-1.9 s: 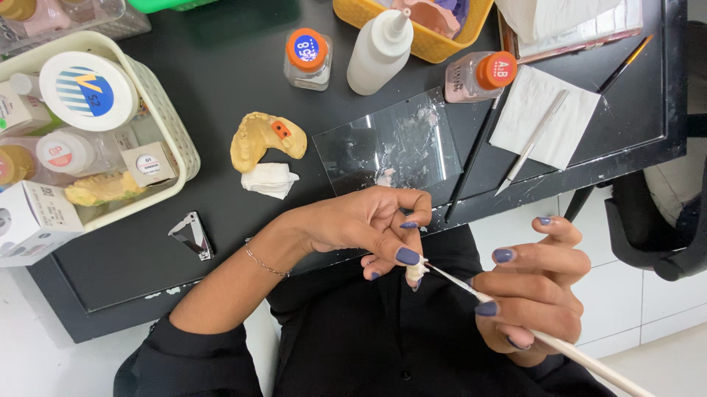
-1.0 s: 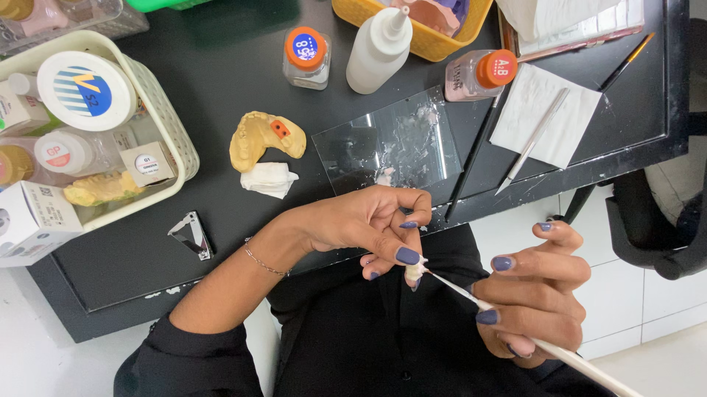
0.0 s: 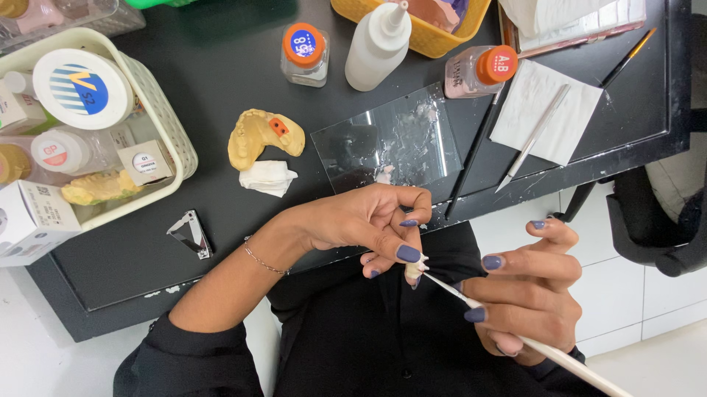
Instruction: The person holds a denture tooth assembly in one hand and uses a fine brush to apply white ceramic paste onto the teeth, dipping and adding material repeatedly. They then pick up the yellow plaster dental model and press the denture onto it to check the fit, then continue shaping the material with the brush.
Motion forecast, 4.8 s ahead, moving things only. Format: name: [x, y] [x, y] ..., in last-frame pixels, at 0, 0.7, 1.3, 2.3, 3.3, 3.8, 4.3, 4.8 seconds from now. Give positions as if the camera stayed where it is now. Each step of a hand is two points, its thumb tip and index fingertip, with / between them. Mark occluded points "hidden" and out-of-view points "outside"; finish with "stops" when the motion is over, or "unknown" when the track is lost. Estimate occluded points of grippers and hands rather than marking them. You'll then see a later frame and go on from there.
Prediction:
white denture tooth bridge: [415, 267] [416, 265] [417, 266] [416, 267] [417, 268] [417, 268] [417, 262] [430, 239]
white-handled fine brush: [528, 341] [525, 340] [520, 347] [525, 343] [530, 341] [531, 342] [542, 337] [514, 269]
left hand: [409, 253]/[402, 223] [409, 254]/[401, 223] [409, 253]/[397, 222] [411, 254]/[400, 223] [411, 254]/[400, 224] [411, 255]/[401, 225] [410, 249]/[404, 221] [413, 234]/[402, 198]
right hand: [512, 351]/[480, 310] [515, 353]/[480, 316] [506, 357]/[475, 316] [517, 356]/[481, 317] [517, 351]/[481, 312] [518, 352]/[482, 313] [547, 355]/[517, 311] [469, 260]/[501, 250]

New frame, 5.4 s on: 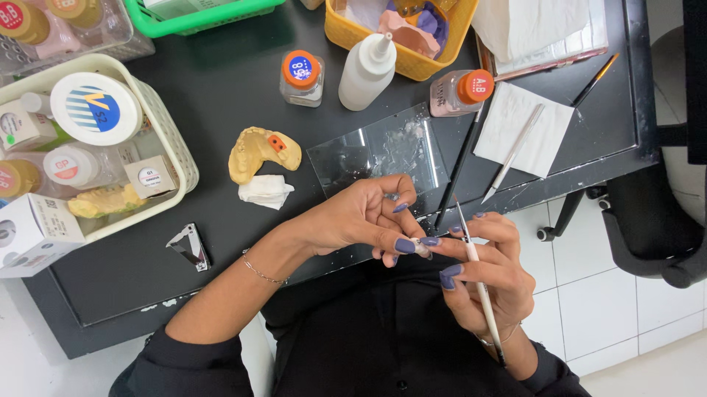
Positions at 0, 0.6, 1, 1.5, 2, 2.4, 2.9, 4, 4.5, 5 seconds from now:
white denture tooth bridge: [421, 248] [411, 222] [413, 223] [412, 227] [412, 220] [406, 190] [412, 176] [429, 199] [422, 216] [415, 233]
white-handled fine brush: [479, 281] [473, 277] [525, 294] [531, 299] [542, 282] [516, 164] [493, 123] stops
pink powder bottle with orange A2B cap: [460, 93] [460, 93] [460, 93] [460, 93] [460, 93] [460, 93] [460, 93] [472, 99] [242, 169] [218, 69]
left hand: [405, 243]/[393, 209] [395, 218]/[383, 189] [394, 220]/[383, 190] [393, 222]/[383, 192] [394, 215]/[386, 186] [388, 189]/[377, 164] [394, 174]/[379, 153] [406, 192]/[399, 177] [382, 181]/[395, 177] [398, 226]/[411, 216]
right hand: [442, 273]/[457, 265] [445, 260]/[455, 252] [502, 287]/[483, 254] [501, 291]/[476, 268] [519, 270]/[511, 249] [511, 149]/[514, 122] [500, 167]/[519, 156] [481, 116]/[498, 78] [304, 198]/[252, 146] [260, 74]/[240, 47]

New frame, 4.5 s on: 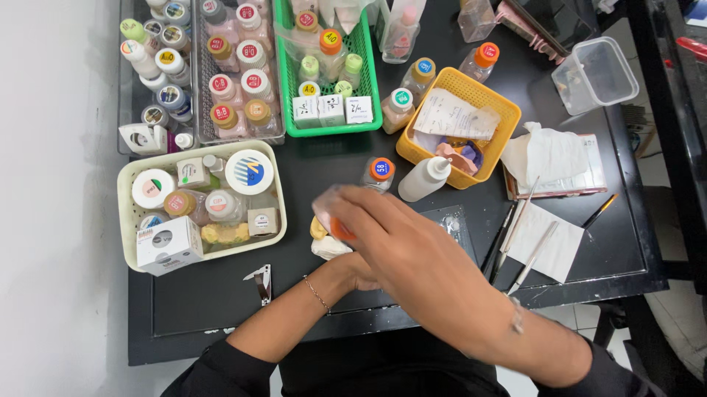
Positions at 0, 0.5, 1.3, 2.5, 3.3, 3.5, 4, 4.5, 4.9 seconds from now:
white denture tooth bridge: [449, 299] [441, 314] [434, 309] [437, 306] [458, 306] stops
pink powder bottle with orange A2B cap: [334, 221] [312, 157] [317, 154] stops
bottle with orange cap and blue 58 label: [378, 174] [378, 174] [378, 174] [378, 174] [378, 174] [378, 174] [378, 174] [378, 174] [347, 164]
powder bottle with white cap and teal label: [398, 109] [398, 109] [398, 109] [398, 109] [397, 98] [394, 91] [388, 63] stops
bottle with tan cap and blue label: [418, 76] [418, 76] [418, 76] [418, 76] hidden hidden hidden [411, 55] [409, 54]
left hand: [416, 262]/[427, 261] [427, 305]/[438, 299] [422, 298]/[423, 279] [425, 296]/[418, 276] [445, 292]/[443, 279] [447, 292]/[447, 277] [453, 291]/[453, 277] [453, 290]/[453, 275] [448, 290]/[444, 275]
right hand: [368, 251]/[346, 206] [339, 165]/[331, 146] [370, 184]/[366, 132] [454, 185]/[494, 99] [406, 115]/[384, 84] [403, 105]/[373, 79] [376, 65]/[390, 36] [408, 64]/[404, 23] [366, 171]/[369, 148]

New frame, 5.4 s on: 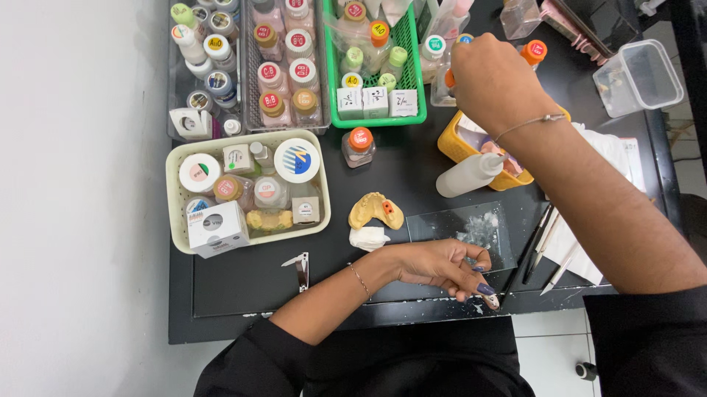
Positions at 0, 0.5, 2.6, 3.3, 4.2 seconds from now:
white denture tooth bridge: [492, 299] [494, 297] [490, 307] [484, 306] [386, 272]
pink powder bottle with orange A2B cap: [358, 147] [358, 147] hidden [457, 98] [457, 98]
bottle with orange cap and blue 58 label: [445, 85] [427, 85] [432, 101] stops
left hand: [479, 287]/[473, 271] [485, 285]/[481, 272] [475, 296]/[473, 280] [471, 296]/[467, 279] [382, 264]/[383, 230]
right hand: [458, 78]/[459, 66] [416, 109]/[422, 78] unknown

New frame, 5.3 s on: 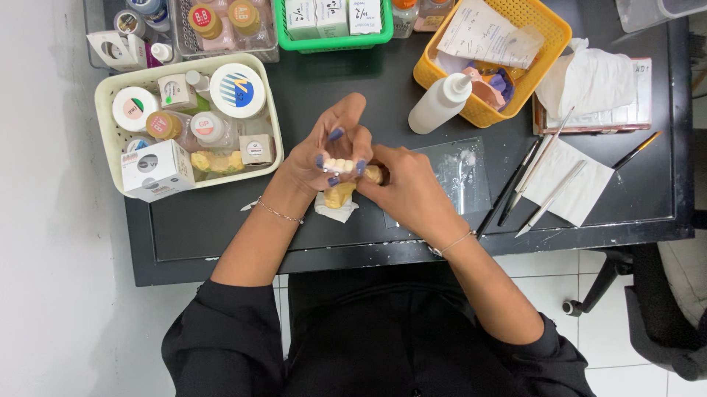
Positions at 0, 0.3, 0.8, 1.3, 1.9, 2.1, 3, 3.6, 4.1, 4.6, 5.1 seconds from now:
white denture tooth bridge: [339, 165] [336, 141] [396, 148] [420, 178] [432, 197] [434, 204] [443, 224] [446, 221] [446, 220] [448, 222] [450, 225]
yellow plaster dental model: [353, 185] [386, 196] [405, 221] [446, 228] [458, 219] [468, 215] [465, 223] [461, 226] stops
left hand: [319, 158]/[334, 128] [319, 140]/[325, 116] [381, 150]/[358, 127] [406, 181]/[380, 157] [416, 199]/[394, 177] [418, 206]/[393, 182] [428, 230]/[403, 211] [431, 226]/[411, 215] [431, 222]/[419, 212] [432, 226]/[417, 218] [435, 232]/[420, 223]
right hand: [359, 180]/[366, 162] [395, 189]/[382, 170] [424, 224]/[396, 202] [466, 232]/[427, 193] [443, 254]/[443, 182] [442, 247]/[455, 179] [426, 255]/[467, 188] [425, 256]/[458, 189] stops

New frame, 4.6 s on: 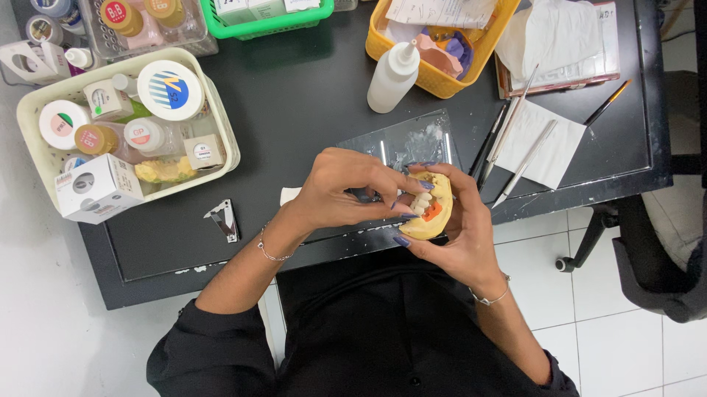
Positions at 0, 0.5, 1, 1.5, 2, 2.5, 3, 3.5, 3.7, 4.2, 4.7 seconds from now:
white denture tooth bridge: [422, 203] [423, 206] [406, 179] [350, 111] [370, 162] [399, 203] [396, 207] [296, 243] [307, 253] [338, 243] [462, 210]
yellow plaster dental model: [433, 205] [432, 203] [433, 203] [427, 202] [455, 210] [471, 213] [467, 209] [337, 184] [302, 160] [302, 140] [314, 139]
left hand: [406, 209]/[389, 202] [409, 214]/[393, 207] [388, 185]/[368, 165] [333, 120]/[344, 97] [351, 169]/[365, 165] [381, 210]/[396, 211] [377, 214]/[389, 218] [282, 253]/[303, 249] [291, 262]/[311, 257] [322, 247]/[340, 248] [435, 204]/[431, 210]
right hand: [401, 242]/[428, 166] [406, 240]/[427, 167] [407, 241]/[430, 168] [404, 240]/[423, 168] [414, 244]/[461, 177] [439, 246]/[482, 182] [427, 232]/[476, 179] [319, 214]/[345, 154] [290, 192]/[303, 133] [297, 184]/[307, 117] [488, 213]/[494, 188]

